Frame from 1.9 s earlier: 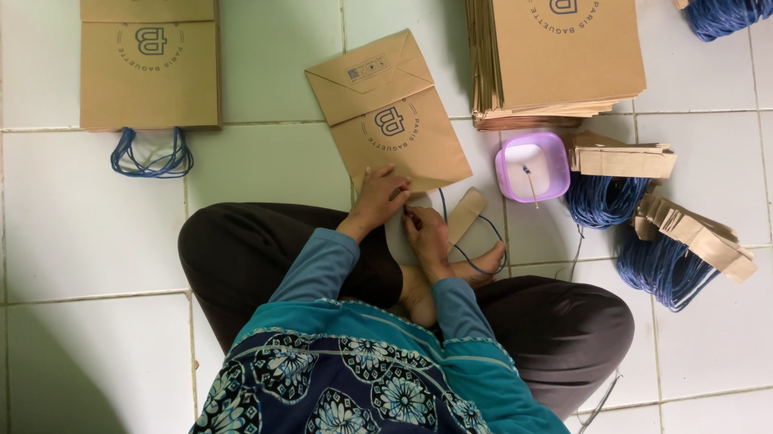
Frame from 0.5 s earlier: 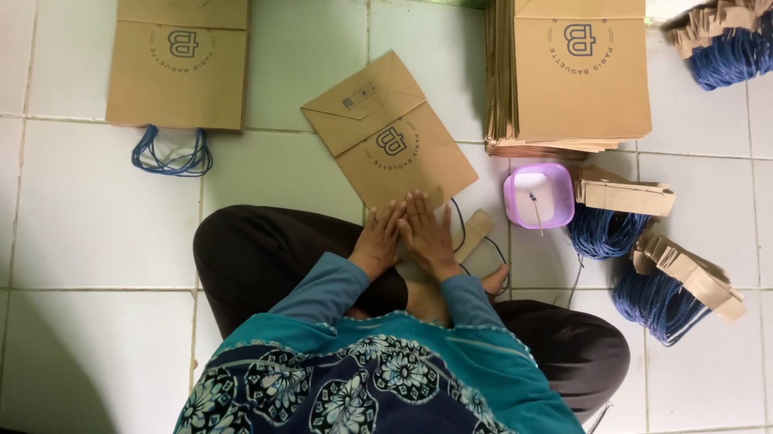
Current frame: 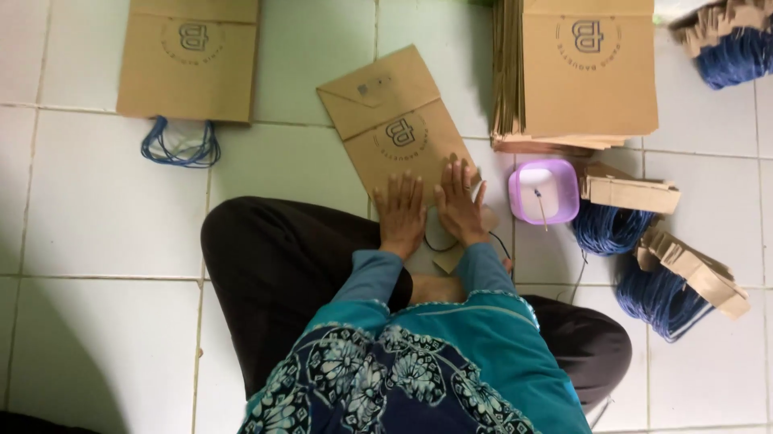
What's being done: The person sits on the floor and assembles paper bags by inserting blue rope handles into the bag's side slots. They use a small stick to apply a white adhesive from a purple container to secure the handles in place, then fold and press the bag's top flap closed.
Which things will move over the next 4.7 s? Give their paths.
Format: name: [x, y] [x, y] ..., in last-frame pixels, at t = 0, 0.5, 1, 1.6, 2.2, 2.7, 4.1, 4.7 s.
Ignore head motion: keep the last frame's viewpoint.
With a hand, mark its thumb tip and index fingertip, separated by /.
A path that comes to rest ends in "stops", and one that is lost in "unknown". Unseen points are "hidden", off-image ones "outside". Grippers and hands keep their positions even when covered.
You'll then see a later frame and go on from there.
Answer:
brown paper bag with logo: [397, 133] [399, 133] [399, 133] [399, 135] [408, 131] [414, 135] stops
cardboard strip with blue rope handle: [469, 242] [469, 242] [469, 242] [469, 242] [475, 247] [505, 252] [514, 267] [497, 239]
left hand: [424, 204]/[421, 177] [422, 207]/[423, 183] [423, 213]/[423, 186] [418, 215]/[421, 189] [420, 206]/[427, 181] [472, 266]/[464, 225] [403, 223]/[451, 220] [434, 236]/[439, 222]
right hand: [435, 185]/[448, 166] [437, 184]/[450, 162] [442, 180]/[451, 157] [432, 184]/[443, 160] [492, 243]/[501, 241] [513, 237]/[514, 233] [517, 236]/[513, 236] [540, 220]/[553, 219]

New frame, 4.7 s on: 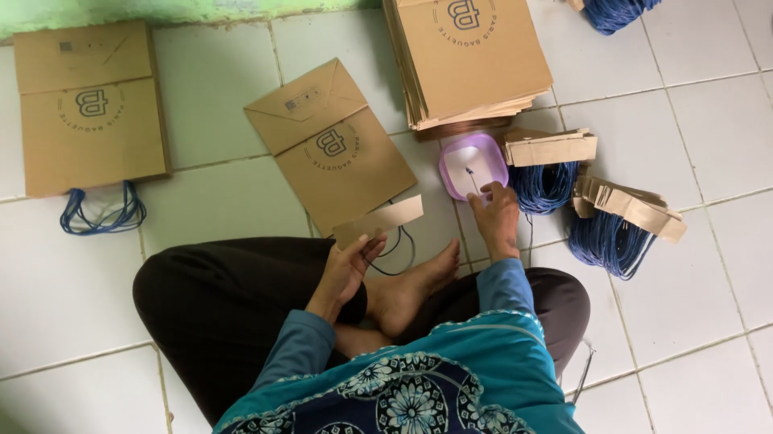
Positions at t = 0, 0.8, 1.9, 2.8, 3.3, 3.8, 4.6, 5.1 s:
cardboard strip with blue rope handle: [378, 222] [334, 216] [348, 219] [355, 219] [359, 219] [357, 219] [349, 219] [346, 218]
small wooden glue stick: [475, 183] [471, 179] [374, 229] [414, 210] [386, 227] [384, 226] [371, 241] [400, 229]
left hand: [367, 236]/[369, 221] [336, 226]/[337, 228] [353, 226]/[371, 220] [357, 230]/[381, 224] [356, 230]/[378, 223] [355, 230]/[378, 224] [353, 229]/[369, 248] [347, 227]/[377, 221]
right hand: [471, 196]/[483, 191] [481, 194]/[481, 192] [392, 248]/[394, 241] [429, 232]/[428, 229] [400, 243]/[400, 239] [395, 247]/[394, 240] [384, 255]/[381, 247] [413, 249]/[411, 242]

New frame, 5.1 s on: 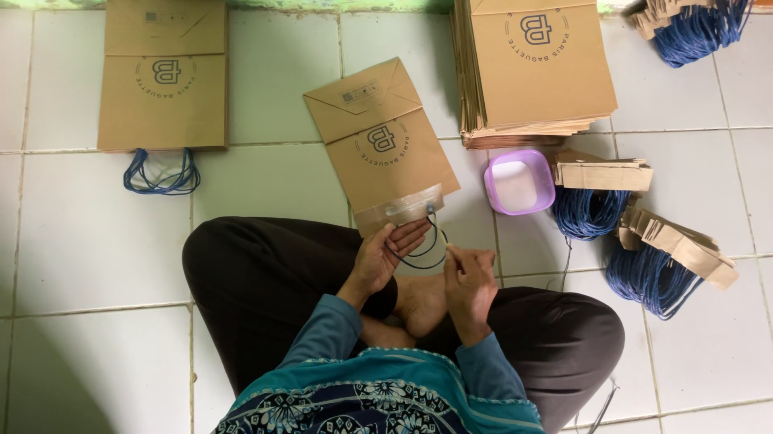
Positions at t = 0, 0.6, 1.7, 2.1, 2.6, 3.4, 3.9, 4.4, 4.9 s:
cardboard strip with blue rope handle: [400, 211] [398, 210] [404, 211] [409, 214] [410, 216] [410, 214] [419, 228] [424, 222] [411, 214]
small wooden glue stick: [441, 231] [450, 226] [451, 221] [408, 236] [437, 224] [415, 229] [433, 206] [375, 222] [406, 232]
left hand: [391, 222]/[420, 220] [388, 222]/[418, 222] [396, 227]/[423, 224] [406, 241]/[407, 253] [403, 238]/[423, 226] [401, 233]/[417, 225] [413, 240]/[426, 237] [406, 232]/[417, 233] [405, 234]/[413, 244]
right hand: [452, 252]/[452, 245] [464, 249]/[463, 243] [465, 245]/[463, 241] [422, 253]/[421, 247] [455, 250]/[452, 241] [437, 247]/[437, 237] [447, 226]/[446, 233] [390, 239]/[391, 244] [420, 250]/[420, 243]

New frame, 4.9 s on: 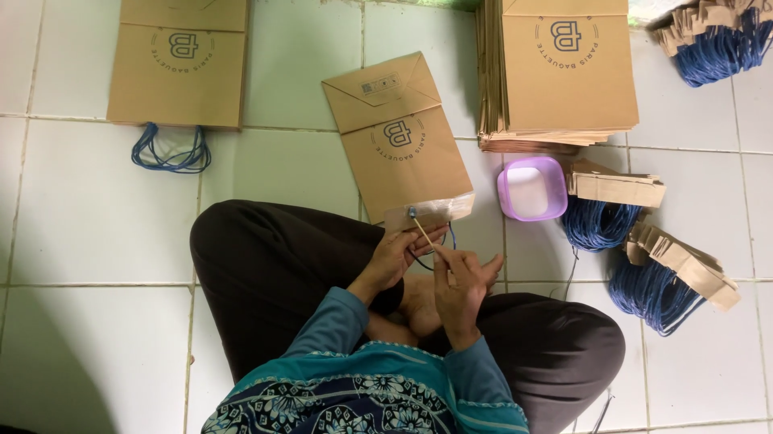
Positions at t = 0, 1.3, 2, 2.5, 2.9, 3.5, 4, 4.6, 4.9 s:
cardboard strip with blue rope handle: [429, 213] [431, 216] [428, 213] [426, 213] [420, 209] [409, 203] [411, 203] [415, 202] [419, 204]
small wooden glue stick: [423, 231] [428, 230] [441, 230] [425, 233] [425, 232] [524, 205] [515, 210] [441, 228] [431, 226]
left hand: [420, 232]/[428, 244] [420, 231]/[431, 237] [417, 231]/[432, 228] [415, 230]/[430, 229] [413, 229]/[415, 246] [408, 229]/[415, 228] [409, 234]/[422, 220] [413, 241]/[423, 213] [417, 240]/[424, 211]
right hand: [435, 250]/[436, 244] [449, 248]/[446, 245] [461, 249]/[459, 245] [445, 251]/[442, 248] [445, 250]/[444, 245] [533, 215]/[533, 213] [525, 220]/[525, 218] [458, 246]/[456, 241] [448, 242]/[446, 237]

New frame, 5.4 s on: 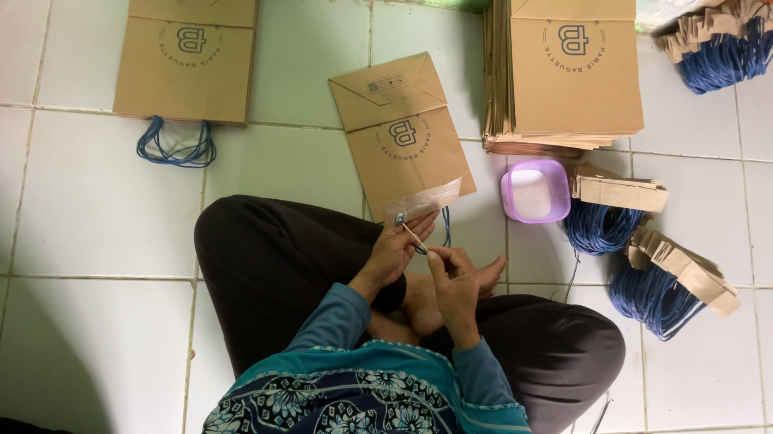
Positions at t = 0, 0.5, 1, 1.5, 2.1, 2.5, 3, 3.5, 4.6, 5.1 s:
small wooden glue stick: [413, 234] [427, 231] [457, 221] [414, 233] [404, 231] [412, 231] [419, 230] [427, 228] [473, 223] [470, 217]
left hand: [422, 239]/[430, 209] [419, 238]/[426, 209] [420, 239]/[428, 209] [422, 236]/[431, 214] [420, 239]/[429, 222] [421, 238]/[431, 226] [420, 236]/[427, 220] [420, 236]/[427, 207] [420, 242]/[435, 216] [420, 242]/[434, 214]
right hand: [427, 251]/[427, 247] [452, 248]/[453, 243] [471, 242]/[468, 237] [440, 246]/[440, 242] [423, 249]/[418, 241] [434, 246]/[430, 239] [445, 247]/[441, 242] [444, 235]/[450, 234] [480, 242]/[477, 236] [481, 240]/[478, 233]

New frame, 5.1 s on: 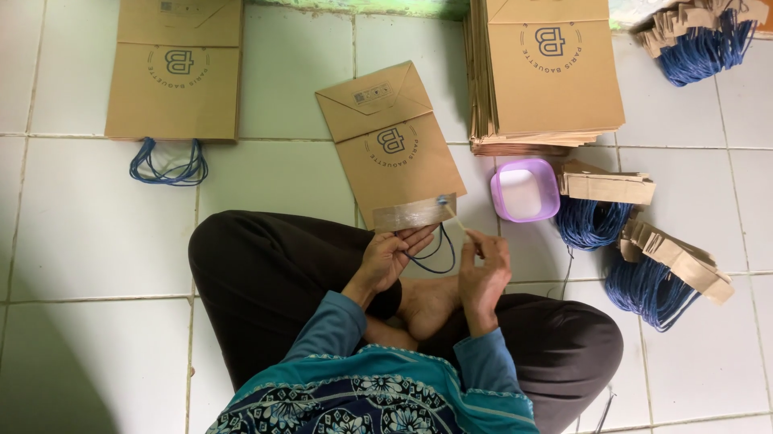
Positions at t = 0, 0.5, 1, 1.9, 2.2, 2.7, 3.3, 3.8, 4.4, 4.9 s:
cardboard strip with blue rope handle: [414, 213] [414, 212] [412, 210] [428, 214] [452, 205] [430, 212] [400, 215] stops
small wooden glue stick: [455, 218] [419, 224] [532, 202] [542, 211] [542, 211] [542, 211] [530, 205] [508, 209] [499, 208] [468, 219]
left hand: [410, 246]/[422, 217] [408, 244]/[419, 214] [405, 247]/[419, 218] [417, 241]/[419, 218] [429, 248]/[431, 223] [419, 233]/[437, 225] [412, 249]/[427, 228] [415, 244]/[431, 225] stops
right hand: [469, 240]/[466, 234] [431, 238]/[436, 236] [547, 211]/[545, 216] [450, 234]/[457, 227] [470, 227]/[474, 225] [450, 233]/[455, 229] [543, 216]/[541, 213] [519, 219]/[517, 217] [519, 226]/[520, 217] [486, 237]/[485, 232]

